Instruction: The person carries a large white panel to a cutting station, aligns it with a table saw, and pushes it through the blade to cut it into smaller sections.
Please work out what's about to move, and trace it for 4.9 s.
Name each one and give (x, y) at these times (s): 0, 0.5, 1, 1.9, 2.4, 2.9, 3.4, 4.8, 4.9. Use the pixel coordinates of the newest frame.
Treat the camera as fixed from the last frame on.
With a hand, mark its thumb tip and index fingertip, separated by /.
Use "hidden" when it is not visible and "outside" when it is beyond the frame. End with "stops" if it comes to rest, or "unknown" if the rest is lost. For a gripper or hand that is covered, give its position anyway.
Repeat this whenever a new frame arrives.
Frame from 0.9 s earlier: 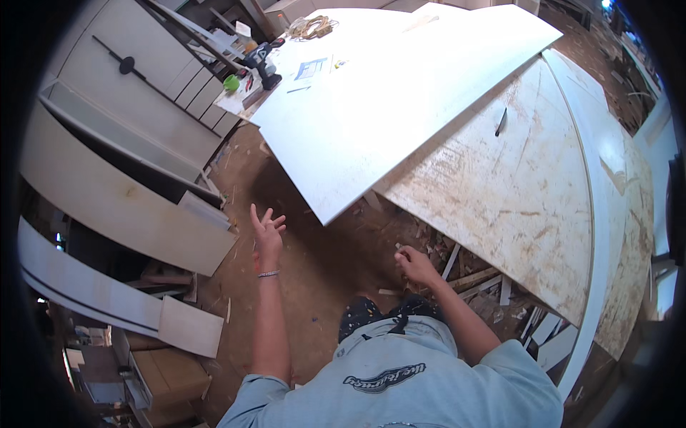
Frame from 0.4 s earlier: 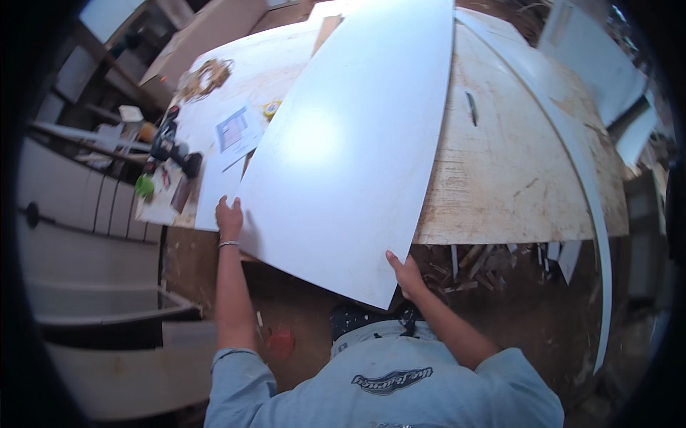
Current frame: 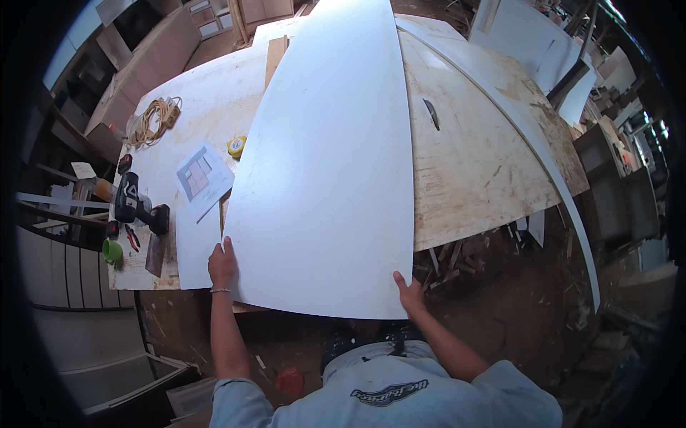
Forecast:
large white panel: (327, 155) (338, 151) (354, 154) (355, 176) (313, 61) stops
long narrow white strip: (520, 123) (520, 123) (520, 123) (520, 123) (520, 123) (520, 123) (571, 210) (588, 268) (588, 273)
left hand: (227, 239)/(226, 252) (232, 261)/(233, 273) (237, 260)/(237, 272) (233, 263)/(224, 264) (471, 291)/(463, 291) (538, 263)/(536, 256) (561, 209)/(552, 214) (598, 267)/(595, 273) (594, 271)/(591, 277)
right hand: (396, 274)/(401, 273) (410, 284)/(414, 285) (423, 272)/(425, 274) (418, 283)/(416, 288) (488, 355)/(484, 356) (536, 353)/(536, 351) (597, 314)/(599, 319) (584, 393)/(575, 399) (586, 391)/(577, 398)

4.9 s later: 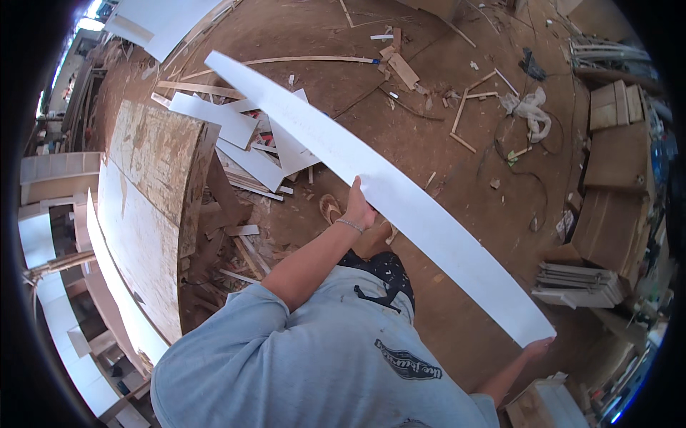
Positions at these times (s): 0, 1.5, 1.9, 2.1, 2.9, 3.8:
left hand: (358, 176)/(377, 177) (281, 301)/(299, 309) (339, 336)/(348, 336) (290, 333)/(303, 332) (322, 385)/(328, 381) (261, 403)/(263, 398)
right hand: (553, 337)/(546, 340) (370, 203)/(368, 201) (428, 234)/(429, 233) (336, 217)/(336, 215) (179, 246)/(186, 242) (242, 344)/(242, 338)

